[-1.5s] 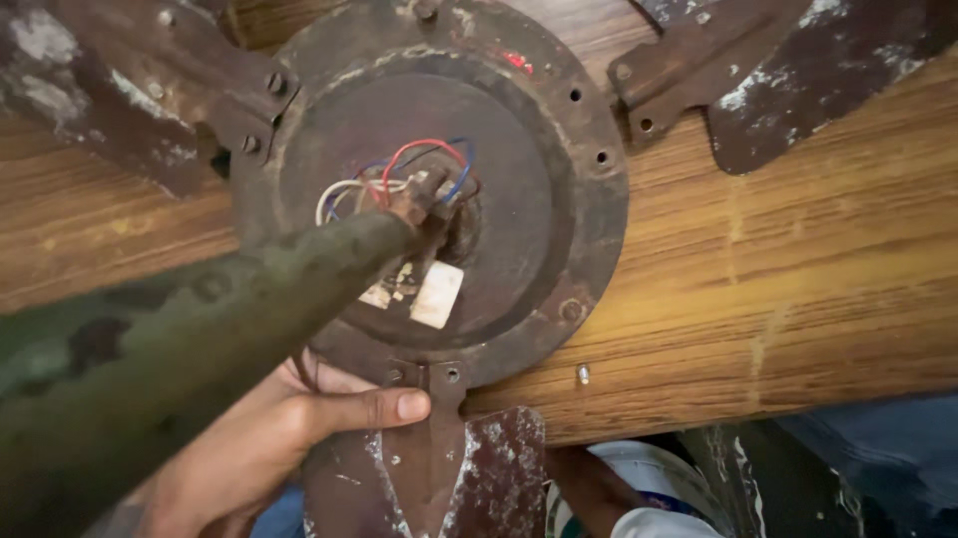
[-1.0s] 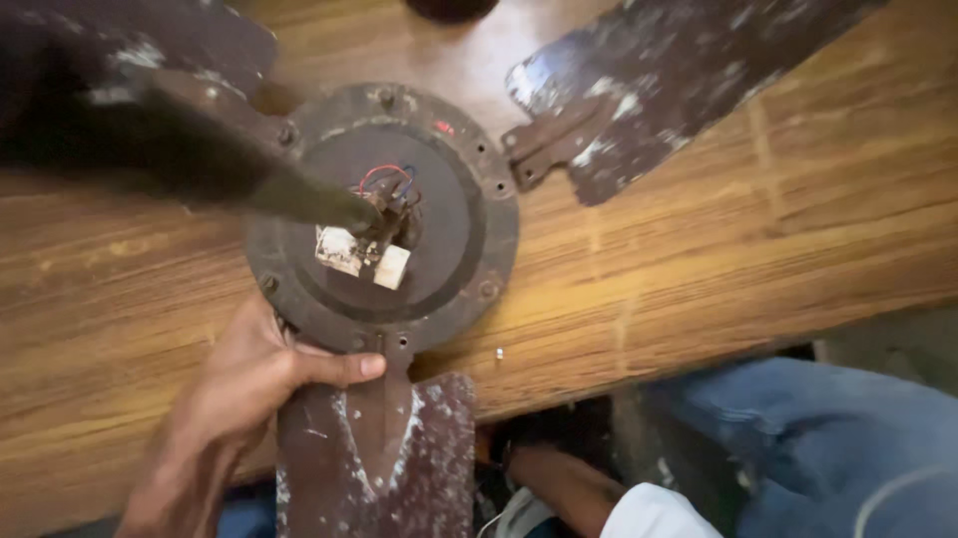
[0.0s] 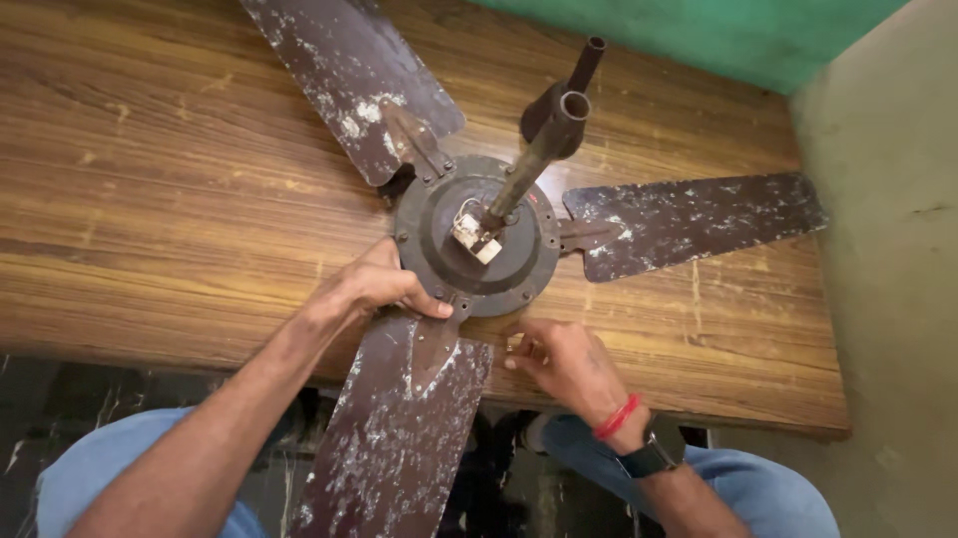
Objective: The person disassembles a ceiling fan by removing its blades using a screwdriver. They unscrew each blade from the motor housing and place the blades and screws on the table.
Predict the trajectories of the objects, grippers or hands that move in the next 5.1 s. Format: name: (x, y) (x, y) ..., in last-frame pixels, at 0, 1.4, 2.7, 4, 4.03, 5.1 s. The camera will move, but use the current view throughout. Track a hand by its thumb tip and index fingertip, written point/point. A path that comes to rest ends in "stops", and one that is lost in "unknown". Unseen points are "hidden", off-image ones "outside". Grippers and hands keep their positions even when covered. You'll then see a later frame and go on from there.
yellow screwdriver: hidden hidden (479, 237) (469, 269) (469, 269) (456, 280)
small metal screw: (512, 344) (567, 304) hidden hidden hidden hidden
right hand: (510, 364)/(511, 339) (574, 302)/(573, 281) (490, 238)/(495, 200) (470, 272)/(472, 226) (470, 273)/(472, 227) (469, 283)/(460, 251)

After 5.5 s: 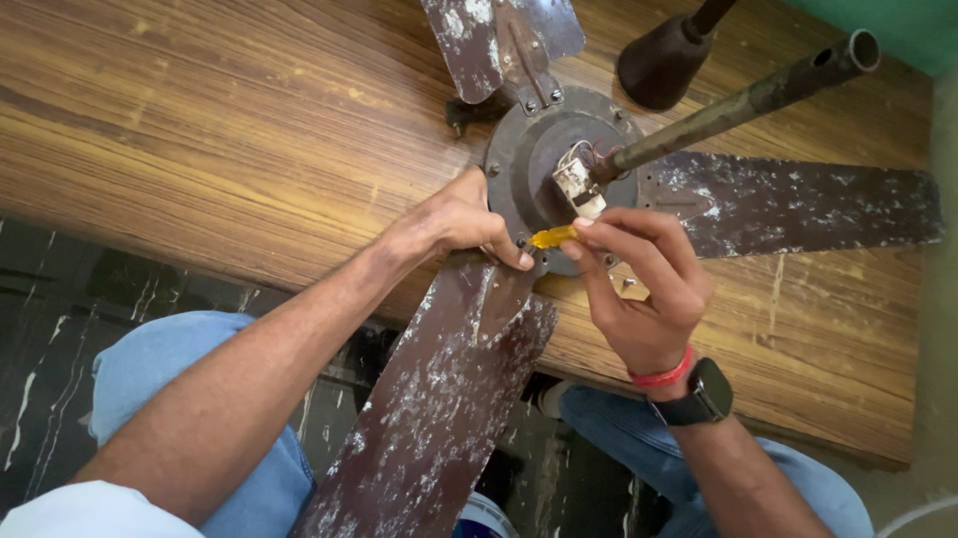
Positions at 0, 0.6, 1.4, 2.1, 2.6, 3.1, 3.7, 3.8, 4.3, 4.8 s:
right hand: (569, 242)/(585, 224) (579, 237)/(591, 219) (589, 234)/(600, 216) (584, 236)/(599, 221) (584, 236)/(596, 220) (587, 237)/(597, 218) (582, 238)/(597, 221) (587, 236)/(598, 221) stops

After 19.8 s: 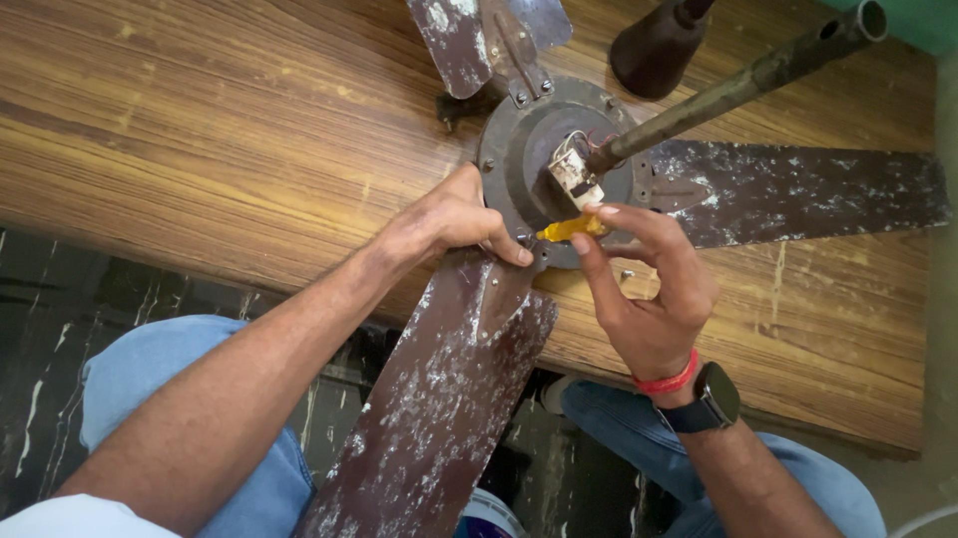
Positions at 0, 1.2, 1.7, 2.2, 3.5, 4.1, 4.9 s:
brown paint-flecked fan blade: (425, 411) (428, 410) (427, 407) (443, 405) (95, 162) (223, 212) (213, 232)
yellow screwdriver: (566, 229) (574, 258) (579, 248) (620, 235) (636, 248) (710, 239) (645, 240)
small metal screw: (524, 236) (533, 237) (545, 232) (583, 208) (599, 224) hidden hidden
left hand: (521, 257)/(527, 223) (519, 253)/(525, 223) (521, 255)/(528, 221) (521, 251)/(526, 226) (453, 294)/(460, 279) (458, 265)/(479, 258) (431, 297)/(433, 227)
right hand: (581, 236)/(609, 206) (549, 256)/(540, 229) (550, 243)/(562, 228) (585, 213)/(591, 209) (607, 222)/(607, 216) (681, 235)/(683, 225) (620, 240)/(627, 230)

